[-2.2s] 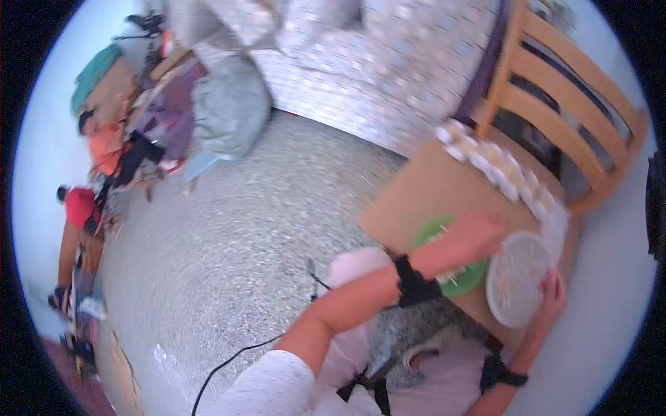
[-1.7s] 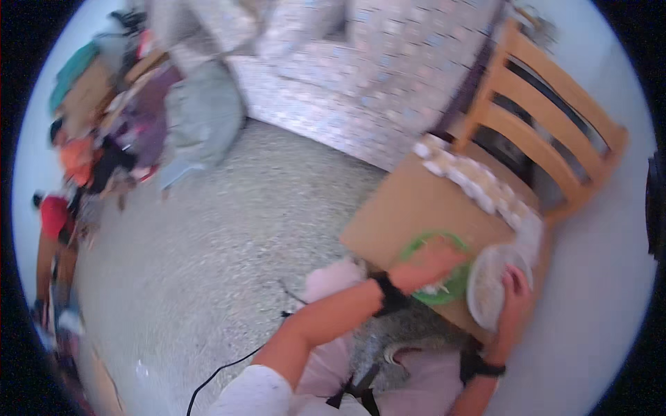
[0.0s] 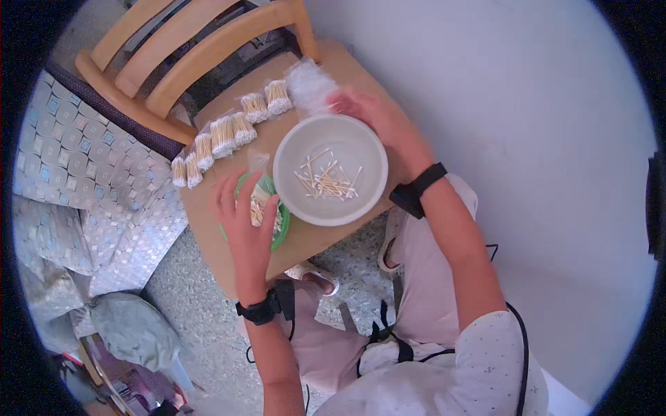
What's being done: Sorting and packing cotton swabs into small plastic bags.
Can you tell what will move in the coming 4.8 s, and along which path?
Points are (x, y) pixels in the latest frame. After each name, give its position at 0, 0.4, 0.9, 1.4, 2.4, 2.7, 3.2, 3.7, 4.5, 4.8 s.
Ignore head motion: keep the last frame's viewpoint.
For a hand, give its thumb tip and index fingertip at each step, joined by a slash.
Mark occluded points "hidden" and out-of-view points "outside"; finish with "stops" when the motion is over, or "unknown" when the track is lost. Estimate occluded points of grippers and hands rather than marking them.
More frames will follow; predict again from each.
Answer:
left hand: (271, 203)/(256, 176) (321, 204)/(316, 167) (327, 196)/(331, 174) (344, 154)/(342, 152) (342, 146)/(340, 147) (343, 149)/(342, 150) (341, 149)/(342, 146) (337, 159)/(336, 150) (332, 167)/(326, 160) (334, 164)/(329, 157)
right hand: (349, 93)/(330, 97) (323, 132)/(312, 127) (347, 168)/(336, 159) (367, 165)/(346, 141) (358, 161)/(339, 138) (361, 162)/(342, 139) (362, 158)/(341, 140) (348, 172)/(332, 152) (335, 173)/(327, 158) (337, 169)/(329, 156)

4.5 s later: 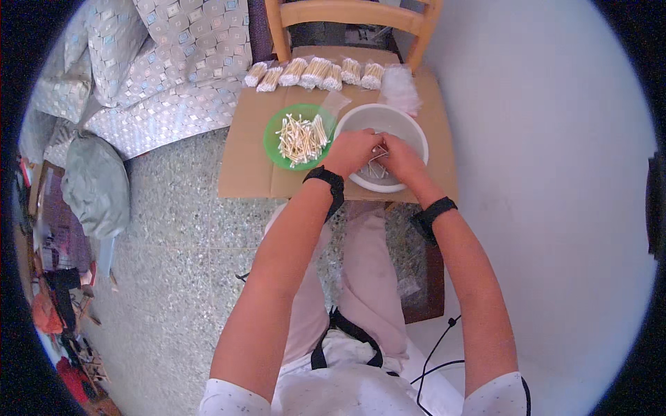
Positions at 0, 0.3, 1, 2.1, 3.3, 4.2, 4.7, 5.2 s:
left hand: (379, 152)/(376, 145) (383, 150)/(381, 144) (373, 134)/(372, 129) (380, 147)/(378, 144) (385, 146)/(377, 141) (378, 128)/(370, 122) (377, 130)/(370, 125) (378, 132)/(375, 126)
right hand: (376, 159)/(378, 144) (380, 157)/(381, 144) (371, 147)/(379, 109) (385, 136)/(387, 130) (383, 135)/(383, 122) (387, 130)/(384, 130) stops

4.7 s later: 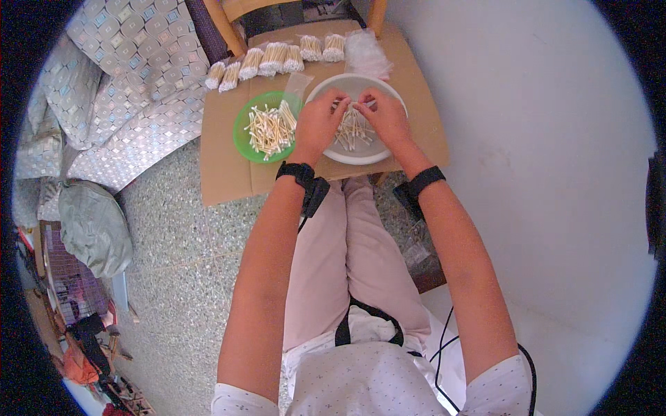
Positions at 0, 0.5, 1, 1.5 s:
small clear plastic bag with swabs: (291, 101) (291, 101) (280, 97) (268, 116)
single cotton swab: (351, 103) (353, 100) (371, 90) (343, 125)
left hand: (349, 101)/(342, 98) (351, 103)/(347, 98) (295, 87)/(283, 74) (245, 114)/(231, 111)
right hand: (354, 107)/(361, 103) (356, 103)/(360, 98) (379, 100)/(383, 96) (354, 138)/(358, 131)

